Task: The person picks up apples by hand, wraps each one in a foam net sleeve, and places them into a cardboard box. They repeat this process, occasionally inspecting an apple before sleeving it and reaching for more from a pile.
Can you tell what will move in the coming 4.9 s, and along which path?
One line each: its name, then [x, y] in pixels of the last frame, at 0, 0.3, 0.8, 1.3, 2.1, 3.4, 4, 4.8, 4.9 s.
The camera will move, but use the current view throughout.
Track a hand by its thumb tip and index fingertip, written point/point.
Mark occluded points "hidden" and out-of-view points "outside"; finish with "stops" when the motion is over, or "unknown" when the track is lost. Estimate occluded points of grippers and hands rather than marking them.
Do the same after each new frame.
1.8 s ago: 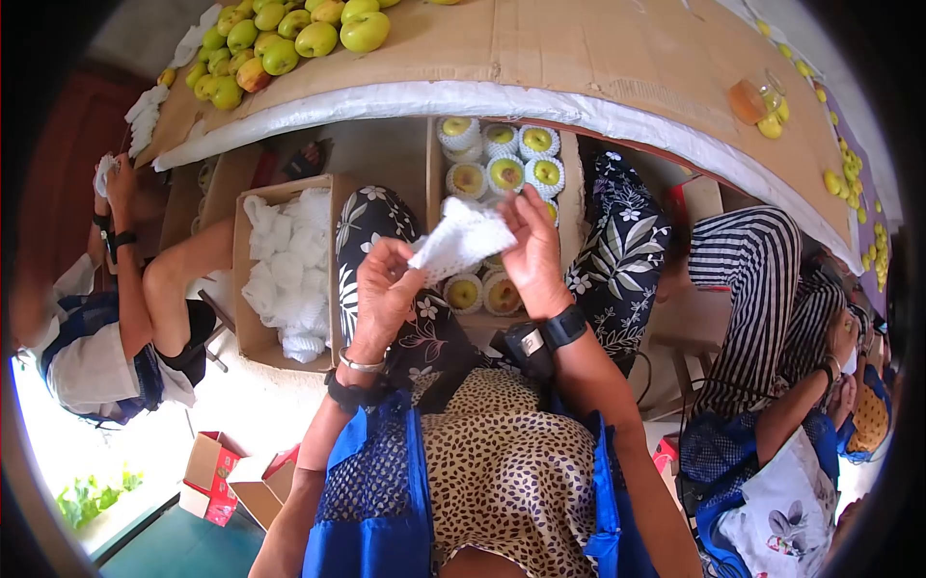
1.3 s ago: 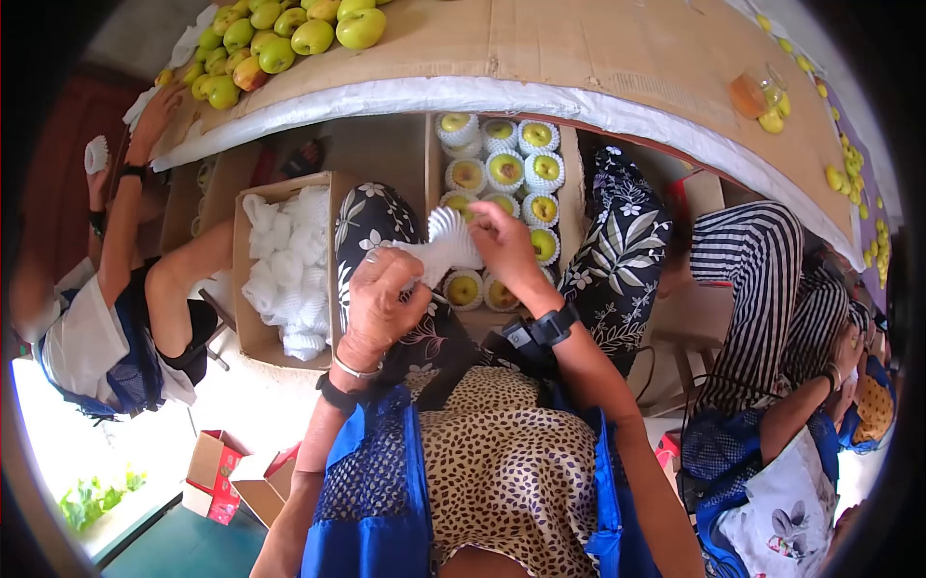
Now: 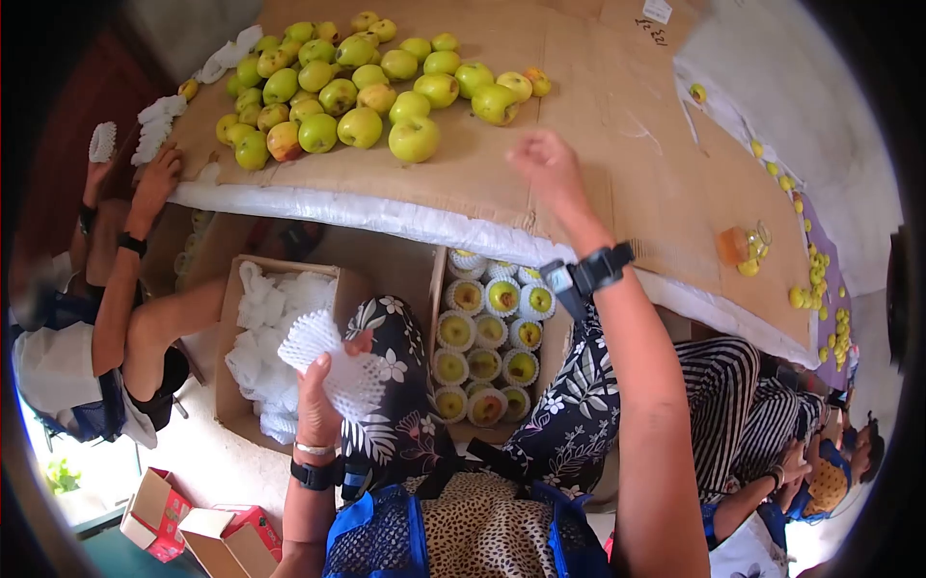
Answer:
white foam net sleeve: [333, 364] [338, 355] [384, 342] [453, 379] [479, 368] [486, 357] [476, 367] [466, 364] [467, 365]
large yellow-green apple: [495, 104] [493, 102] [526, 184] [536, 379] [507, 395] [500, 381] [483, 395] [463, 382] [465, 382]
left hand: [322, 358]/[349, 346] [326, 351]/[346, 342] [417, 369]/[379, 315] [454, 393]/[443, 350] [466, 392]/[469, 379] [483, 384]/[463, 350] [480, 401]/[464, 356] [448, 382]/[445, 346] [448, 381]/[443, 343]
right hand: [504, 155]/[518, 139] [484, 102]/[520, 91] [565, 171]/[510, 171] [563, 385]/[530, 347] [502, 413]/[513, 362] [485, 391]/[517, 352] [503, 383]/[507, 369] [474, 402]/[474, 393] [472, 406]/[472, 395]

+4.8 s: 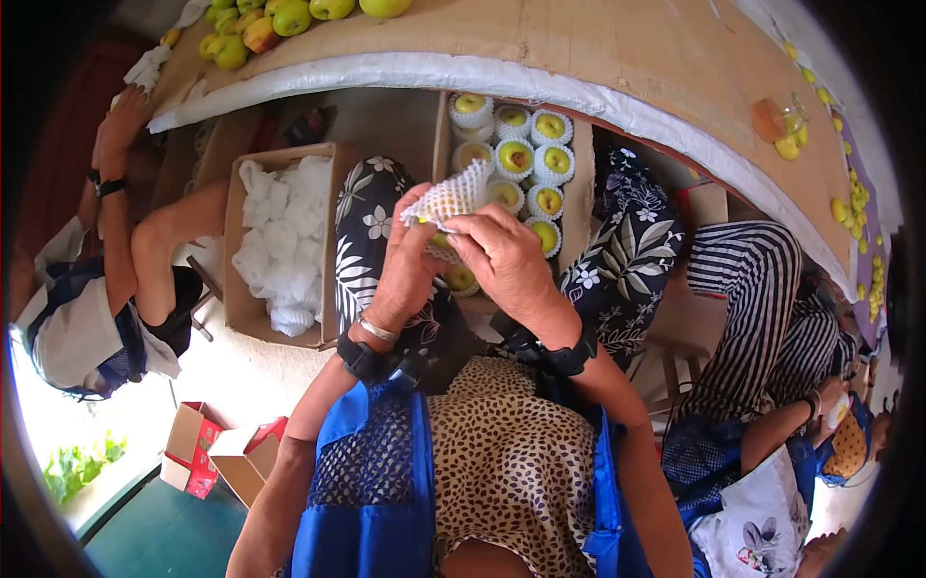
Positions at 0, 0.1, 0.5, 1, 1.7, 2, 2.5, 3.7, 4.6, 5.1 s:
white foam net sleeve: [450, 197] [449, 194] [430, 197] [476, 196] [482, 208] [490, 220] [458, 231] [450, 232] [445, 257] [429, 254]
large yellow-green apple: [441, 211] [441, 207] [427, 205] [479, 207] [480, 206] [478, 211] [462, 231] [445, 233] [453, 247] [432, 242]
left hand: [432, 221]/[432, 186] [428, 216]/[425, 179] [419, 218]/[405, 181] [454, 235]/[445, 206] [484, 269]/[482, 256] [434, 191]/[416, 159] [421, 197]/[457, 193] [407, 194]/[440, 198] [435, 218]/[449, 226] [405, 209]/[446, 203]
right hand: [458, 238]/[456, 223] [455, 242]/[452, 224] [464, 245]/[493, 185] [471, 236]/[497, 186] [491, 236]/[491, 204] [496, 237]/[492, 206] [455, 254]/[479, 201] [477, 226]/[468, 219] [445, 247]/[457, 212] [482, 237]/[475, 224]

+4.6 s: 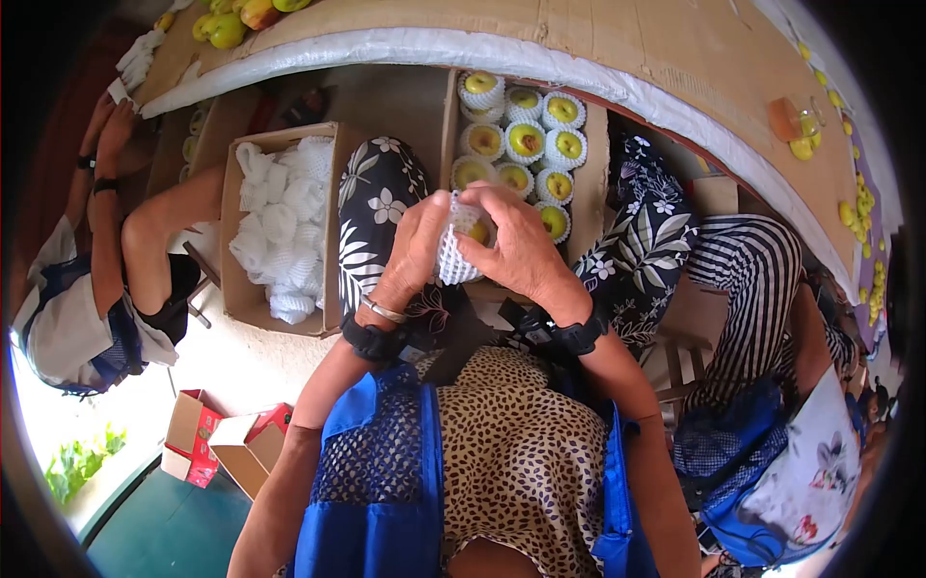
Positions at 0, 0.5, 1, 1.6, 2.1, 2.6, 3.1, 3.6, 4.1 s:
white foam net sleeve: [459, 246] [443, 242] [435, 224] [429, 210] [411, 206] [459, 220] [466, 216] [472, 220] [462, 209]
large yellow-green apple: [467, 236] [446, 229] [435, 216] [437, 204] [418, 193] [465, 214] [466, 216] [472, 222] [463, 211]
left hand: [448, 204]/[462, 212] [417, 194]/[460, 188] [396, 190]/[425, 190] [389, 188]/[427, 184] [344, 183]/[405, 161] [446, 202]/[442, 179] [441, 190]/[454, 180] [454, 197]/[462, 180] [454, 191]/[466, 181]
right hand: [460, 236]/[473, 198] [498, 225]/[492, 211] [458, 254]/[474, 223] [463, 233]/[449, 222] [459, 262]/[457, 241] [443, 258]/[491, 169] [467, 242]/[504, 164] [510, 191]/[482, 175] [487, 209]/[507, 145]

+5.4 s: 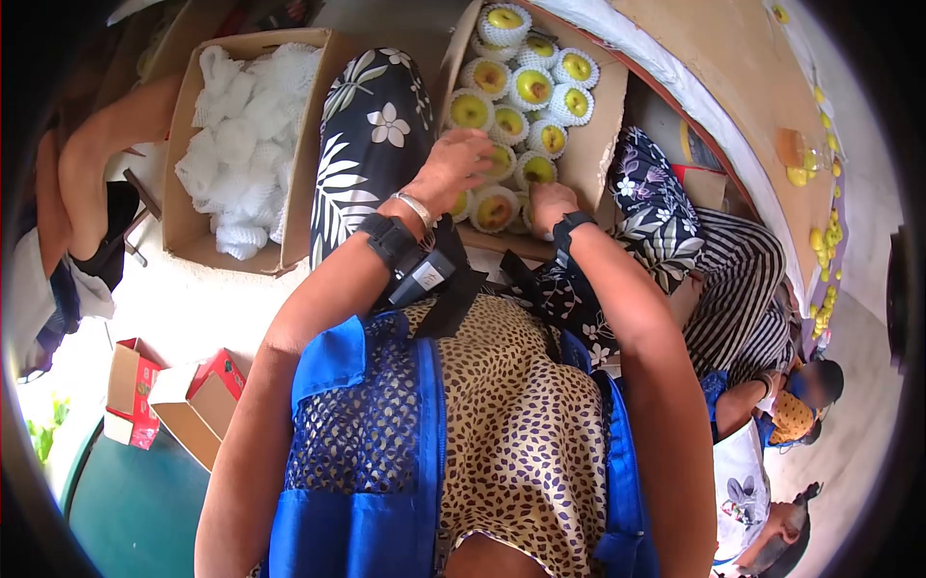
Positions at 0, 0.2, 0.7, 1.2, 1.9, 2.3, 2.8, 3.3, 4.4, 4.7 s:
left hand: [490, 136]/[490, 138] [487, 136]/[489, 139] [500, 149]/[497, 147] [512, 204]/[521, 187] [499, 216]/[514, 202] [493, 218]/[512, 199] [457, 100]/[456, 85] [393, 55]/[425, 9] [516, 225]/[517, 201] [502, 216]/[507, 194]
right hand: [541, 227]/[543, 204] [535, 233]/[537, 198] [536, 240]/[533, 194] [557, 192]/[549, 178] [540, 228]/[527, 197] [534, 228]/[522, 194] [650, 129]/[652, 122] [639, 121]/[642, 110] [533, 218]/[530, 199] [526, 218]/[525, 202]

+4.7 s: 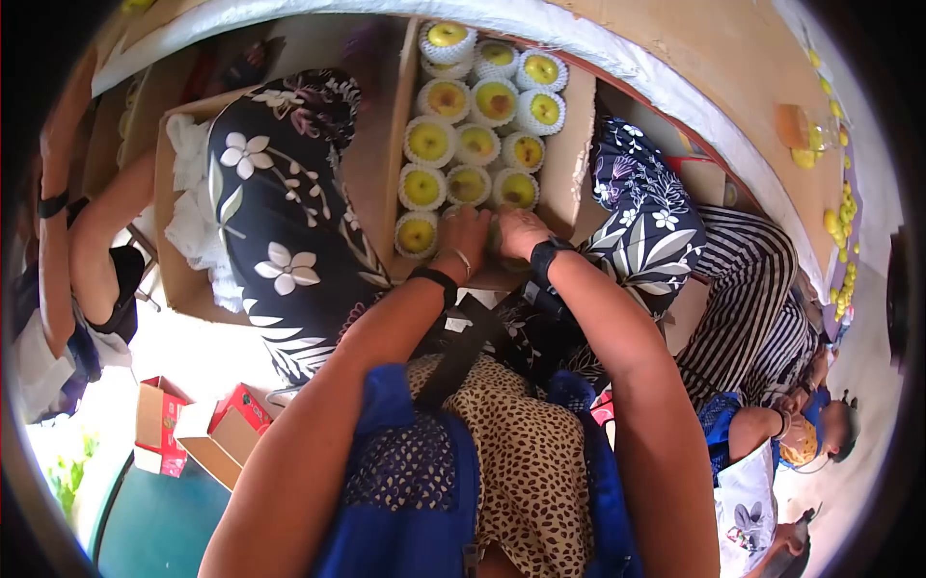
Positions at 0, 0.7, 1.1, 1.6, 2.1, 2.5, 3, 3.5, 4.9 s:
white foam net sleeve: hidden hidden hidden hidden hidden [187, 250] [462, 249] [442, 249] [405, 220]
left hand: [479, 243]/[482, 219] [517, 236]/[515, 198] [144, 283]/[142, 272] [245, 261]/[236, 230] [235, 245]/[229, 241] [173, 265]/[180, 244] [478, 269]/[446, 236] [454, 251]/[437, 213] [372, 198]/[390, 166]
right hand: [505, 242]/[504, 224] [512, 189]/[517, 162] [527, 167]/[529, 153] [526, 181]/[524, 166] [571, 154]/[566, 144] [558, 146]/[548, 134] [496, 260]/[488, 232] [492, 234]/[477, 229] [453, 257]/[435, 208]

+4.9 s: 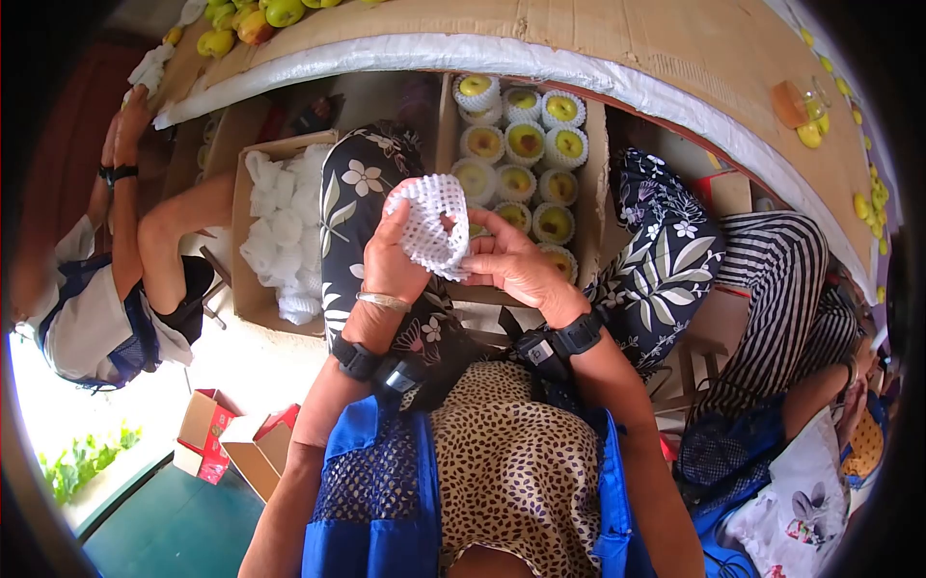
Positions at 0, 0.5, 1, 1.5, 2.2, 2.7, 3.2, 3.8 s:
white foam net sleeve: [431, 224] [465, 211] [456, 205] [486, 210] [489, 220] [384, 97] [428, 64] [450, 64]
left hand: [403, 203]/[418, 182] [435, 215]/[435, 193] [464, 236]/[436, 192] [469, 250]/[453, 213] [469, 265]/[437, 193] [410, 118]/[378, 66] [428, 73]/[437, 51] [443, 85]/[452, 50]
right hand: [470, 253]/[459, 219] [507, 204]/[513, 181] [476, 223]/[480, 214] [535, 187]/[531, 178] [514, 182]/[520, 174] [400, 20]/outside outside outside

